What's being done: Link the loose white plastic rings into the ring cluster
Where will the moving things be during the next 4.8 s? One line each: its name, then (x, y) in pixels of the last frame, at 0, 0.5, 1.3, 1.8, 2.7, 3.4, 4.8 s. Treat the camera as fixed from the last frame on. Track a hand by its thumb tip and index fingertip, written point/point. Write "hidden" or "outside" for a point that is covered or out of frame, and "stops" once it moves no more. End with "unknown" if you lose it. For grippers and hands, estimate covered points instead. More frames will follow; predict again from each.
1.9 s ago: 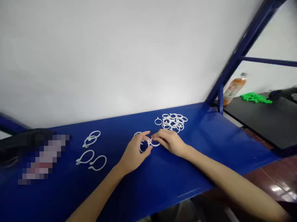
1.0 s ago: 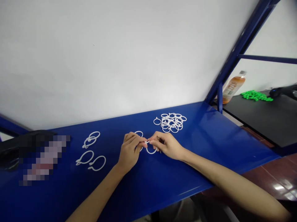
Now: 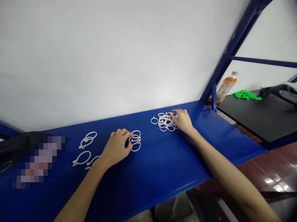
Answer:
white plastic ring: (135, 146) (135, 146) (146, 139) (149, 147) (146, 148) (161, 118) hidden
white plastic ring: (135, 139) (135, 139) hidden hidden hidden (131, 140) (139, 143)
left hand: (129, 140)/(134, 137) (134, 139)/(133, 142) (141, 140)/(143, 136) (145, 142)/(144, 144) (143, 139)/(141, 146) (138, 139)/(133, 130) (145, 147)/(141, 139)
right hand: (171, 113)/(171, 111) (152, 134)/(149, 129) (147, 144)/(148, 145) (147, 142)/(145, 145) (147, 142)/(145, 145) (159, 116)/(157, 117) (143, 139)/(144, 139)

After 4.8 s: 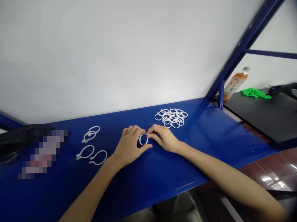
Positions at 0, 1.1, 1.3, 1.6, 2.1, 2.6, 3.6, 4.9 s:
white plastic ring: (143, 139) (148, 147) (166, 115) (174, 112) hidden hidden hidden hidden
white plastic ring: hidden hidden (136, 136) (135, 137) (142, 135) (150, 141) (166, 117) hidden
white plastic ring: (94, 129) (94, 129) (94, 129) (94, 129) (94, 129) (94, 129) (97, 128) (151, 132)
left hand: (149, 143)/(145, 135) (145, 133)/(143, 139) (142, 137)/(141, 129) (138, 138)/(141, 136) (143, 136)/(143, 133) (148, 136)/(143, 138) (111, 128)/(107, 127) (147, 136)/(146, 133)
right hand: (148, 135)/(148, 135) (147, 143)/(146, 144) (164, 113)/(161, 114) (173, 107)/(173, 110) (151, 130)/(147, 125) (149, 135)/(149, 136) (164, 116)/(162, 117) (153, 131)/(151, 129)

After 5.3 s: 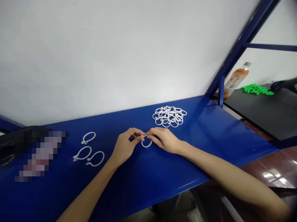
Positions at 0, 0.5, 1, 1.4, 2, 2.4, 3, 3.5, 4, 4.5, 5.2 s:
white plastic ring: (147, 141) (147, 143) (171, 113) hidden hidden hidden hidden hidden hidden hidden hidden
white plastic ring: (89, 137) (89, 137) (114, 135) (135, 133) (149, 139) (147, 134) (148, 144) (152, 135) (177, 112) hidden hidden
white plastic ring: (97, 158) (97, 158) (97, 158) (97, 158) (97, 158) (97, 158) (97, 158) (97, 158) (98, 159) (142, 137) (150, 140)
left hand: (144, 135)/(143, 136) (143, 135)/(142, 137) (117, 129)/(111, 127) (136, 133)/(135, 127) (147, 143)/(147, 134) (141, 133)/(140, 135) (144, 136)/(140, 137) (144, 135)/(143, 132) (106, 154)/(95, 149) (140, 144)/(140, 142) (147, 133)/(146, 133)
right hand: (148, 137)/(146, 138) (147, 139)/(147, 140) (170, 112)/(169, 113) (168, 111)/(168, 110) (148, 136)/(147, 135) (146, 142)/(144, 133) (146, 140)/(147, 141) (152, 130)/(149, 131) (175, 109)/(173, 109) (159, 118)/(158, 118) (149, 134)/(146, 135)

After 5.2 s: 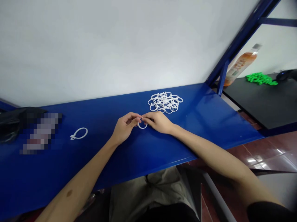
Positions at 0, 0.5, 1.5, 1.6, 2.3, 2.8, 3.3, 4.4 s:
white plastic ring: (142, 123) (140, 118) (140, 125) (140, 126) (170, 95) hidden hidden hidden
white plastic ring: (80, 133) (80, 133) (80, 133) (80, 133) (80, 133) (84, 132) (138, 117) (141, 129)
left hand: (140, 117)/(140, 118) (137, 115)/(136, 118) (138, 118)/(135, 119) (137, 119)/(135, 121) (120, 115)/(110, 114) (119, 116)/(110, 116) (143, 125)/(145, 124) (138, 120)/(137, 122)
right hand: (143, 118)/(139, 119) (144, 117)/(141, 115) (140, 122)/(142, 123) (140, 123)/(142, 125) (167, 93)/(166, 94) (158, 95)/(156, 96) (143, 119)/(144, 119) (139, 125)/(140, 128)

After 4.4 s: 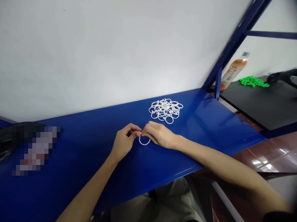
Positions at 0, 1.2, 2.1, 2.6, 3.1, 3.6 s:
white plastic ring: (144, 139) (149, 129) hidden hidden hidden hidden
right hand: (143, 135)/(144, 137) (147, 125)/(146, 126) (159, 111)/(161, 100) (155, 115)/(157, 104) stops

